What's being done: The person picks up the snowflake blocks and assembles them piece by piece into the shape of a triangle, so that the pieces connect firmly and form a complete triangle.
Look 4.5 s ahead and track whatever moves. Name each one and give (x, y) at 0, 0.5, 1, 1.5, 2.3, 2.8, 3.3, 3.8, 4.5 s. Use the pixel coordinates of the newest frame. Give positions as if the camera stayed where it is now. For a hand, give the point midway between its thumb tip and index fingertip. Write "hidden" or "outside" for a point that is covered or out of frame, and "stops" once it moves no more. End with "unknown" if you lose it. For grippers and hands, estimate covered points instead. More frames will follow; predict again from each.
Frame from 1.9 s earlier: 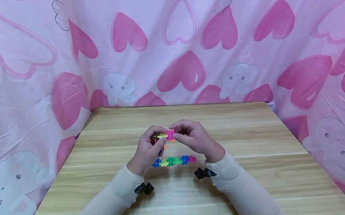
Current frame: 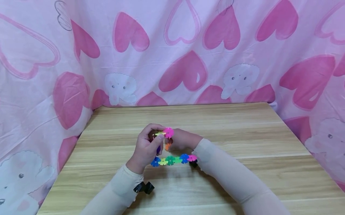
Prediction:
orange snowflake block: (168, 146) (177, 132) (178, 129) (178, 130) (176, 133) (176, 134) (174, 132) stops
right hand: (167, 149) (176, 133) (179, 130) (178, 130) (175, 133) (175, 134) (179, 126) (176, 130) (177, 134)

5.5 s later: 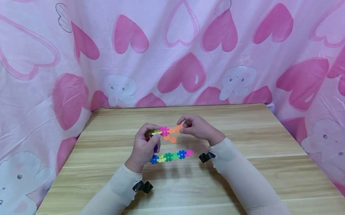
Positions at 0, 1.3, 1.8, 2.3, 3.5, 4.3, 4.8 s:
orange snowflake block: (173, 140) (173, 140) (173, 140) (173, 140) (173, 140) (177, 136) (186, 124)
right hand: (179, 129) (180, 131) (178, 129) (180, 123) (173, 143) (176, 136) (185, 125)

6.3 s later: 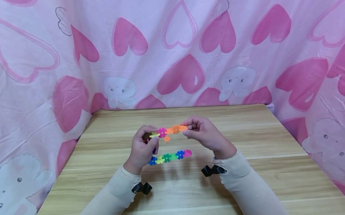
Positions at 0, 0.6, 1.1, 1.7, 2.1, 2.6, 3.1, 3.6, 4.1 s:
orange snowflake block: (167, 139) (167, 139) (167, 139) (167, 139) (169, 140) (175, 135) (190, 122) (190, 125) (189, 127)
left hand: (158, 134) (155, 130) (154, 130) (154, 129) (154, 130) (153, 129) (152, 129) (153, 130) (155, 131)
right hand: (183, 131) (184, 124) (170, 135) (167, 142) (170, 143) (177, 135) (190, 123) (190, 125) (189, 127)

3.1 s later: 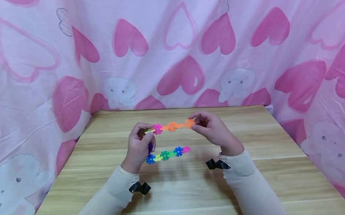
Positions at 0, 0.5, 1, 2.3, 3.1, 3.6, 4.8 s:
multicolored snowflake block assembly: (157, 129) (158, 130) (159, 131) (162, 132) (163, 133) (163, 133) (153, 126)
orange snowflake block: (165, 128) (166, 129) (167, 130) (170, 131) (171, 132) (171, 132) (160, 123)
orange snowflake block: (172, 127) (173, 127) (174, 130) (176, 130) (178, 130) (178, 131) (167, 119)
orange snowflake block: (180, 125) (181, 127) (181, 129) (184, 128) (185, 130) (185, 130) (174, 117)
orange snowflake block: (190, 123) (190, 126) (189, 128) (192, 125) (192, 128) (192, 128) (181, 113)
left hand: (152, 130) (153, 130) (155, 132) (158, 133) (158, 134) (159, 134) (147, 128)
right hand: (190, 124) (190, 126) (189, 128) (182, 128) (182, 130) (182, 131) (184, 125)

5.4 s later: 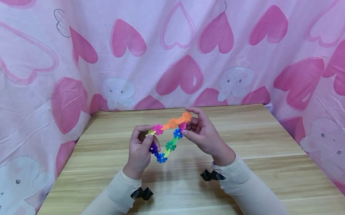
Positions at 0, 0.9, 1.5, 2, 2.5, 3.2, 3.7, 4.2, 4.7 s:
multicolored snowflake block assembly: (158, 130) (159, 130) (161, 129) (160, 129) (161, 129) (167, 127) (173, 138) (165, 134) (170, 138)
orange snowflake block: (165, 127) (166, 127) (169, 126) (168, 126) (169, 126) (174, 124) (177, 132) (168, 127) (171, 133)
orange snowflake block: (173, 124) (174, 124) (176, 124) (175, 123) (176, 123) (180, 120) (182, 126) (170, 121) (173, 128)
orange snowflake block: (180, 121) (181, 121) (183, 121) (181, 121) (183, 120) (187, 117) (186, 120) (173, 116) (175, 124)
orange snowflake block: (187, 117) (188, 118) (189, 118) (188, 117) (190, 117) (194, 113) (190, 114) (176, 112) (177, 120)
left hand: (153, 131) (154, 131) (157, 131) (155, 131) (157, 131) (161, 131) (173, 146) (167, 142) (171, 146)
right hand: (185, 121) (185, 121) (186, 120) (185, 120) (186, 119) (190, 114) (189, 116) (189, 131) (190, 146)

